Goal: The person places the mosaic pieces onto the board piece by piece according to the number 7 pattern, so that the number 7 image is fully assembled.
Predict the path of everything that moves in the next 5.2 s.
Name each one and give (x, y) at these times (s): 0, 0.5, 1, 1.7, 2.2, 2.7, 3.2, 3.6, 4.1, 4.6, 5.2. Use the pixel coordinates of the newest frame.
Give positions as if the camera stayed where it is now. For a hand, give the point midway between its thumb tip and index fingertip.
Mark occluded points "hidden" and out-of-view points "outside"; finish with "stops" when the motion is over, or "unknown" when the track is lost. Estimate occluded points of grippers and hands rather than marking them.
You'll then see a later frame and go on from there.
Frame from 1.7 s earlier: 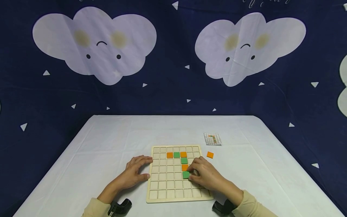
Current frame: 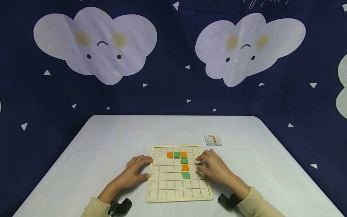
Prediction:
orange square mosaic tile: (210, 155) (210, 155) (210, 155) (210, 155) (210, 156) (210, 155) (211, 155) (210, 155) (210, 156) (208, 156) (202, 161)
right hand: (197, 165) (204, 158) (209, 155) (212, 156) (212, 156) (212, 156) (213, 157) (213, 156) (212, 156) (210, 157) (204, 162)

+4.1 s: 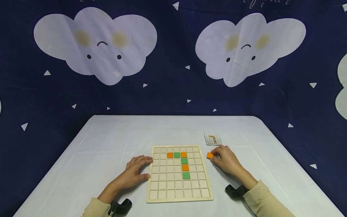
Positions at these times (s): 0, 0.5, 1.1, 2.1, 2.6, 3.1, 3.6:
orange square mosaic tile: (210, 156) (208, 157) (202, 161) (193, 176) (189, 181) (188, 183) (187, 184)
right hand: (212, 157) (210, 157) (204, 162) (195, 177) (191, 182) (189, 184) (189, 185)

